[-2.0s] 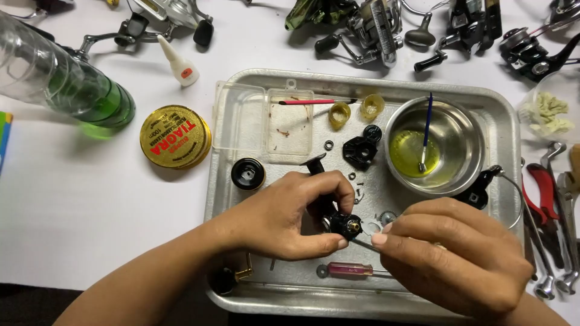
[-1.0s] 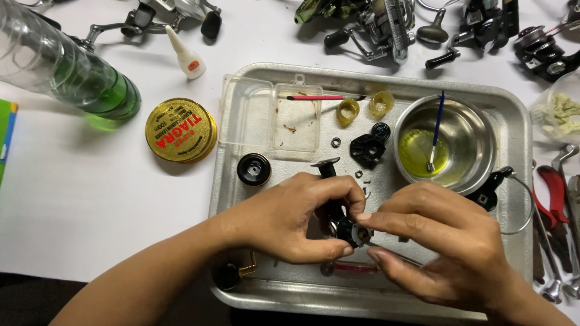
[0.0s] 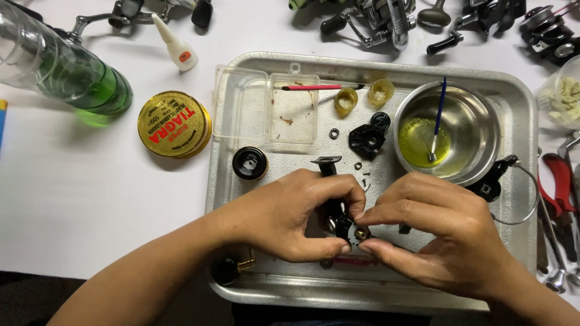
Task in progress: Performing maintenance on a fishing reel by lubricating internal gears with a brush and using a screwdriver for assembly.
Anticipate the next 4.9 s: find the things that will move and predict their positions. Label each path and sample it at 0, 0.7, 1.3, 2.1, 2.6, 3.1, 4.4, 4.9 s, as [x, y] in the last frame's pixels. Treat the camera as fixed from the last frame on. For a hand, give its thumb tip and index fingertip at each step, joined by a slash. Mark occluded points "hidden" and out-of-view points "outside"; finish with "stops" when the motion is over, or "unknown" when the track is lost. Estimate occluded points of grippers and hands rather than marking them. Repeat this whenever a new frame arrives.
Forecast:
black fishing reel body: [336, 214] [337, 215] [337, 215] [314, 197] [316, 202] [323, 199] [329, 218] [318, 197]
round gray retainer plate: [358, 235] [360, 237] [361, 237] [334, 213] [337, 218] [346, 216] [349, 237] [338, 210]
left hand: [344, 247]/[356, 217] [354, 253]/[364, 220] [356, 254]/[372, 234] [333, 230]/[347, 207] [334, 236]/[350, 209] [344, 235]/[358, 211] [343, 252]/[358, 229] [336, 226]/[349, 204]
right hand: [359, 243]/[359, 220] [362, 247]/[371, 217] [364, 248]/[390, 214] [353, 205]/[362, 208] [349, 206]/[361, 207] [383, 218]/[378, 219] [350, 231]/[347, 223] [408, 215]/[411, 208]

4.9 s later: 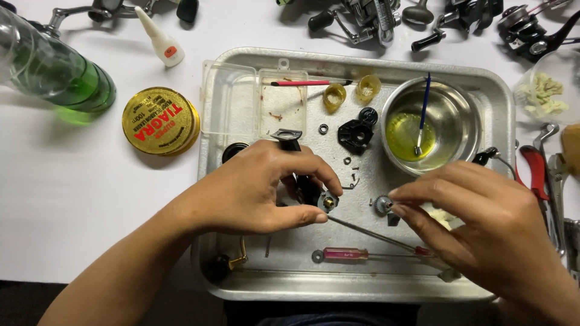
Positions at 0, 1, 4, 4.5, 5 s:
black fishing reel body: [307, 189] [314, 196] [317, 205] stops
round gray retainer plate: [327, 202] [334, 209] stops
long screwdriver with red collar: [399, 243] [402, 251] hidden [473, 254] [465, 251]
left hand: [326, 217]/[337, 195] [332, 225]/[345, 205] stops
right hand: [394, 205]/[397, 198] [417, 254]/[429, 256] unknown

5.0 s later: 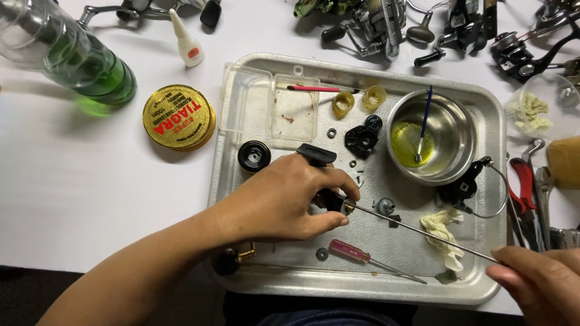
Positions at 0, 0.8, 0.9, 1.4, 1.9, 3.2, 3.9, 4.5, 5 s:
black fishing reel body: [331, 198] [287, 106] [288, 107] [259, 79] [258, 87] [354, 182] [351, 183] [354, 187] [348, 177]
round gray retainer plate: [347, 206] [312, 108] [313, 108] [282, 75] [283, 82] [376, 191] [372, 191] [373, 195] [366, 185]
long screwdriver with red collar: [467, 251] [388, 248] [386, 248] [396, 251] stops
left hand: [347, 222]/[356, 202] [320, 125]/[318, 94] [321, 126]/[321, 96] [292, 90]/[285, 61] [294, 98]/[279, 67] [379, 208]/[388, 179] [375, 209]/[383, 179] [375, 210]/[385, 181] [369, 200]/[374, 174]
right hand: [496, 274]/[497, 251] [400, 256]/[410, 250] [397, 254]/[411, 253] [348, 140]/[356, 141] [294, 107]/[306, 115] [390, 190]/[384, 188] [386, 187]/[386, 186] [379, 193]/[382, 190] [411, 210]/[421, 206]

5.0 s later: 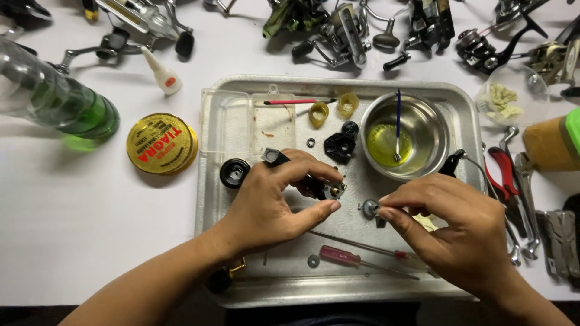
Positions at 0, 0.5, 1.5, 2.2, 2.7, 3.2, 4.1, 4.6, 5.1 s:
long screwdriver with red collar: [381, 251] [381, 250] [479, 234] [465, 231] [463, 236] [462, 237] [464, 238] stops
right hand: [378, 211]/[386, 206] [406, 262]/[414, 251] [524, 259]/[528, 237] [500, 253]/[512, 228] [500, 258]/[512, 237] [500, 257]/[506, 252] [504, 271]/[496, 251] [503, 272]/[495, 251] [505, 270]/[502, 255]

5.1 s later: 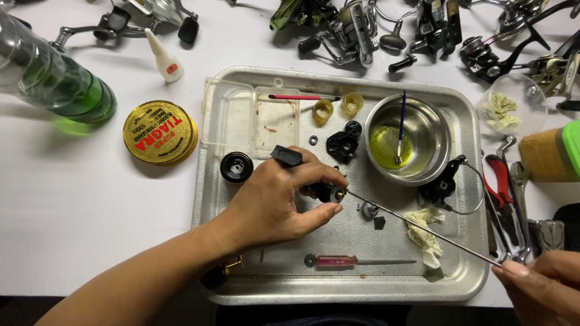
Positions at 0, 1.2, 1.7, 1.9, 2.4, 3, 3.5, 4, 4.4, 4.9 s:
black fishing reel body: [322, 190] [321, 191] [321, 191] [322, 192] [321, 191] [319, 189] [306, 174] [290, 154] [293, 155] [289, 149]
long screwdriver with red collar: [462, 247] [462, 245] [461, 248] [461, 246] [455, 240] [439, 230] [429, 206] [410, 180] [404, 180] [416, 176]
left hand: [339, 208]/[342, 185] [339, 208]/[343, 185] [339, 209]/[343, 186] [337, 209]/[341, 184] [334, 207]/[338, 182] [332, 202]/[334, 177] [323, 191]/[324, 166] [308, 163]/[307, 142] [307, 169]/[310, 143] [309, 163]/[307, 139]
right hand: [499, 277]/[497, 263] [499, 277]/[503, 255] [495, 275]/[500, 261] [498, 281]/[499, 251] [487, 256]/[486, 238] [460, 245]/[463, 232] [441, 223]/[460, 212] [425, 194]/[434, 187] [421, 195]/[427, 186] [431, 187]/[427, 179]

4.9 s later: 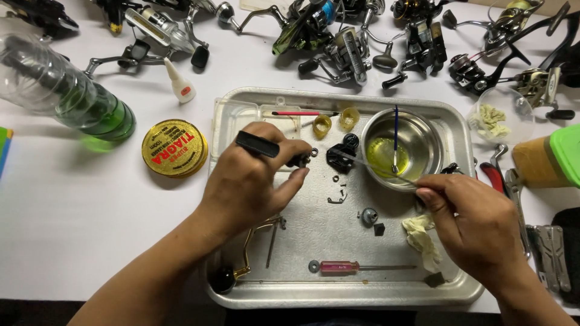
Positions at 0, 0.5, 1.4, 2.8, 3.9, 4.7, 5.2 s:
black fishing reel body: [290, 158] [169, 105] [204, 118] [316, 178] stops
round gray retainer plate: hidden [193, 96] [228, 113] [336, 181] stops
long screwdriver with red collar: [408, 181] [331, 110] hidden [368, 138] [372, 140] [441, 151] [433, 210]
tiny screw: hidden hidden hidden [352, 197] [340, 194] hidden hidden
left hand: [308, 171]/[306, 149] [214, 111]/[184, 82] [238, 126]/[224, 97] [341, 198]/[341, 168] [335, 196]/[339, 171] [335, 196]/[334, 170] [339, 200]/[334, 172]
right hand: [422, 191]/[419, 184] [330, 150]/[325, 144] [285, 149]/[295, 146] [356, 195]/[355, 198] [343, 196]/[344, 195] [446, 178]/[449, 167] [483, 215]/[469, 201]

